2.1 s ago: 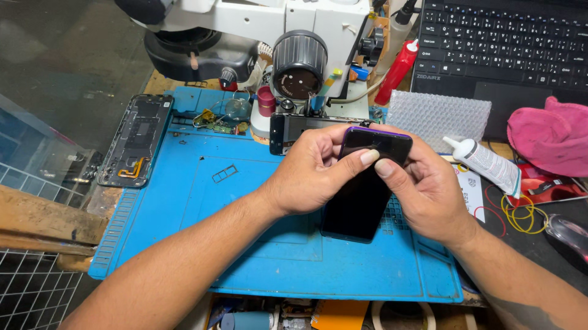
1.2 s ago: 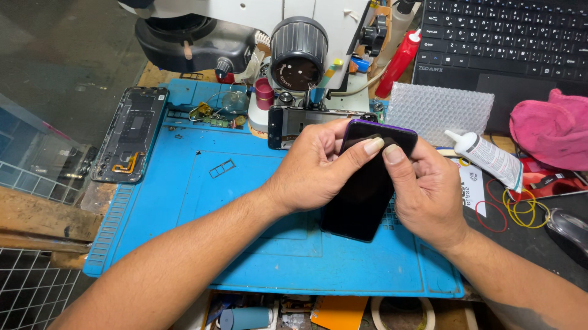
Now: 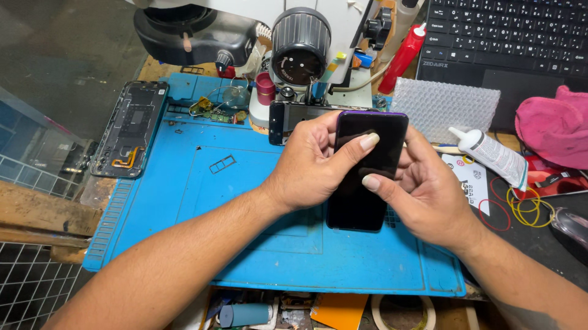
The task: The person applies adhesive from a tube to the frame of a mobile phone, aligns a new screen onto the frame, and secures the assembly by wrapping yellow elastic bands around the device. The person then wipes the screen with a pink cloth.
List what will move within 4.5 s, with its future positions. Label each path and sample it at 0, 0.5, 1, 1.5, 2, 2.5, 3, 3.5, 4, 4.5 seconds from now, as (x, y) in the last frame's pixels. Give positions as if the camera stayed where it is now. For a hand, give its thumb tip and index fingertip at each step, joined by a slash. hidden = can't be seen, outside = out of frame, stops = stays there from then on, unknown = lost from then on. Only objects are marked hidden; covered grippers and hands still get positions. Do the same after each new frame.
purple-edged smartphone with black screen: (364, 171) (366, 169) (358, 156) (357, 158) (369, 181) (362, 189) (325, 176) (323, 184) (330, 192) (331, 195)
left hand: (371, 140)/(380, 124) (373, 138)/(383, 124) (355, 123)/(365, 106) (357, 125)/(365, 109) (343, 178)/(349, 139) (325, 219)/(320, 203) (315, 218)/(308, 200) (314, 226)/(309, 214) (312, 232)/(308, 221) (315, 238)/(311, 221)
right hand: (371, 182)/(378, 116) (375, 173)/(378, 122) (362, 226)/(351, 186) (359, 224)/(352, 197) (416, 222)/(405, 188) (449, 191)/(409, 141) (369, 140)/(343, 125) (360, 145)/(343, 140) (361, 169)/(349, 159) (360, 175)/(353, 163)

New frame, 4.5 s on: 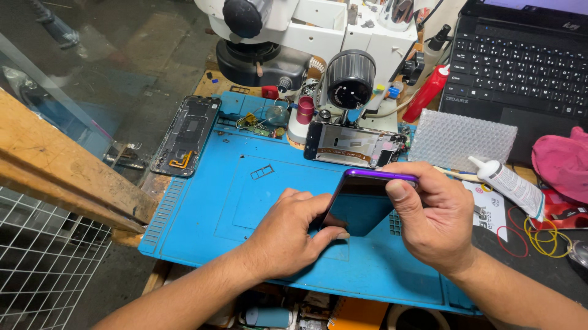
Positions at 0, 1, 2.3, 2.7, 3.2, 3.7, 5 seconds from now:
purple-edged smartphone with black screen: (364, 202) (371, 210) (319, 191) (355, 204) (391, 192) stops
pink cloth: (562, 165) (562, 165) (562, 165) (562, 165) (562, 165) (562, 165) (584, 148)
left hand: (347, 239)/(343, 224) (371, 201)/(372, 188) (340, 209)/(342, 206) (257, 222)/(338, 200) (413, 190)/(428, 132) (407, 178)/(426, 140) (407, 169)/(424, 140)
right hand: (392, 185)/(385, 175) (398, 200)/(384, 190) (358, 226)/(354, 198) (395, 196)/(381, 185) (421, 175)/(410, 161) (416, 175)/(405, 159) outside

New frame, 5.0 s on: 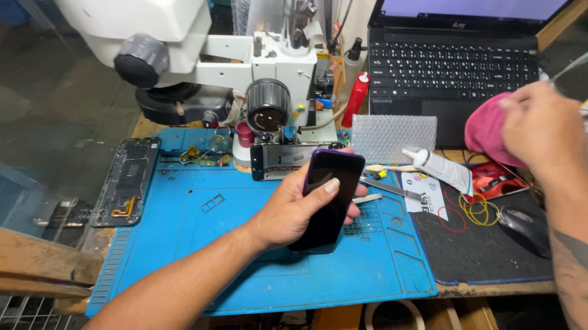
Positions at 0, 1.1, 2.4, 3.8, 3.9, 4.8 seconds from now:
purple-edged smartphone with black screen: (326, 202) (326, 197) (337, 186) (317, 199) stops
pink cloth: (492, 128) (482, 230) (386, 280) (403, 253) (405, 253) (405, 231)
left hand: (335, 181)/(350, 149) (336, 182)/(349, 153) (339, 201)/(354, 159) (325, 181)/(346, 170) (324, 182)/(344, 171) (327, 189)/(342, 175)
right hand: (503, 104)/(517, 106) (492, 185)/(479, 160) (343, 198)/(325, 181) (388, 184)/(378, 166) (385, 185)/(372, 169) (409, 142)/(403, 118)

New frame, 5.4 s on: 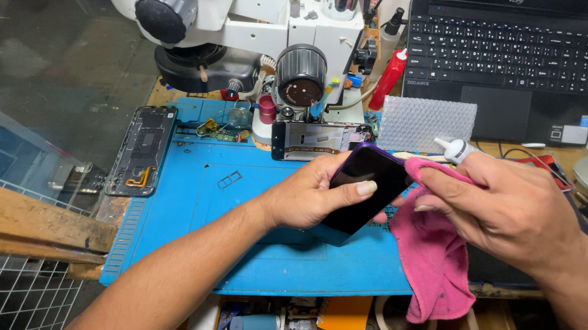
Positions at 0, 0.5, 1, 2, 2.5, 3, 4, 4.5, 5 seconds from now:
pink cloth: (432, 246) (432, 248) (434, 249) outside (527, 136) stops
yellow elastic band: hidden hidden hidden hidden hidden (457, 195) (388, 288) (387, 280) (425, 212)
left hand: (371, 188)/(394, 175) (380, 197)/(404, 178) (377, 194)/(400, 178) (370, 180)/(391, 167) (371, 179)/(390, 168) (369, 178)/(391, 168) (364, 177)/(387, 167) stops
right hand: (421, 205)/(412, 165) (419, 222)/(420, 179) (446, 240)/(446, 199) (577, 112)/outside (484, 193)/(472, 179) (470, 189)/(471, 186) (383, 313)/(390, 294) (387, 298)/(393, 285) (429, 224)/(417, 197)

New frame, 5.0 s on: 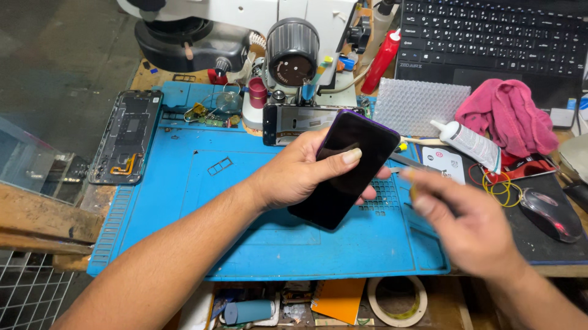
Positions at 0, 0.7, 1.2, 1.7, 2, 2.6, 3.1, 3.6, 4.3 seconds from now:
purple-edged smartphone with black screen: (345, 171) (355, 189) (363, 193) (367, 190) (384, 203) (381, 187) (431, 272) (408, 214) (452, 214)
yellow elastic band: (414, 192) (406, 188) (431, 164) (477, 192) (425, 223) (452, 153) (481, 297) (437, 268) (464, 215)
left hand: (355, 153)/(379, 146) (368, 179)/(390, 176) (375, 190)/(394, 182) (375, 190)/(389, 186) (378, 226)/(397, 208) (392, 177)/(413, 154) (431, 288)/(422, 288) (394, 245)/(401, 234) (426, 235)/(454, 200)
right hand: (419, 204)/(407, 178) (431, 169)/(407, 154) (459, 158)/(441, 177) (482, 218)/(466, 185) (419, 269)/(423, 187) outside (471, 220)/(455, 166) (461, 270)/(441, 254) (479, 259)/(499, 179)

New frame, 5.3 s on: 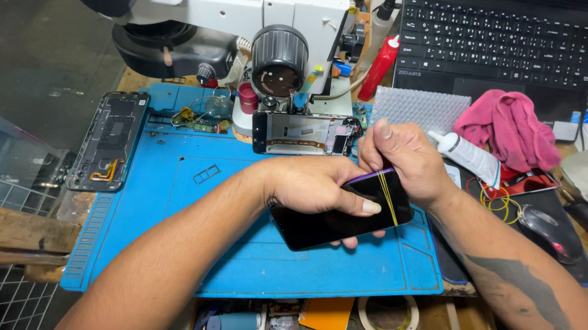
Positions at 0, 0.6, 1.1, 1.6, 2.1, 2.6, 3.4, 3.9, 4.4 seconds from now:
purple-edged smartphone with black screen: (342, 212) (343, 216) (343, 217) (344, 215) (343, 175) (348, 184) (346, 186) (346, 186) (355, 198)
yellow elastic band: (388, 197) (391, 203) (392, 203) (393, 201) (364, 132) (371, 145) (370, 144) (372, 145) (393, 164)
left hand: (378, 210)/(384, 222) (376, 217)/(384, 227) (376, 217)/(384, 227) (379, 212)/(387, 221) (359, 148)/(375, 144) (365, 158)/(384, 157) (364, 162)/(383, 160) (365, 163)/(385, 164) (380, 180)/(397, 185)
right hand: (387, 120)/(381, 167) (384, 123)/(389, 172) (385, 122)/(391, 171) (391, 119)/(390, 168) (405, 157)/(410, 130) (392, 161)/(396, 142) (393, 158)/(397, 149) (393, 159)/(397, 151) (419, 97)/(384, 134)

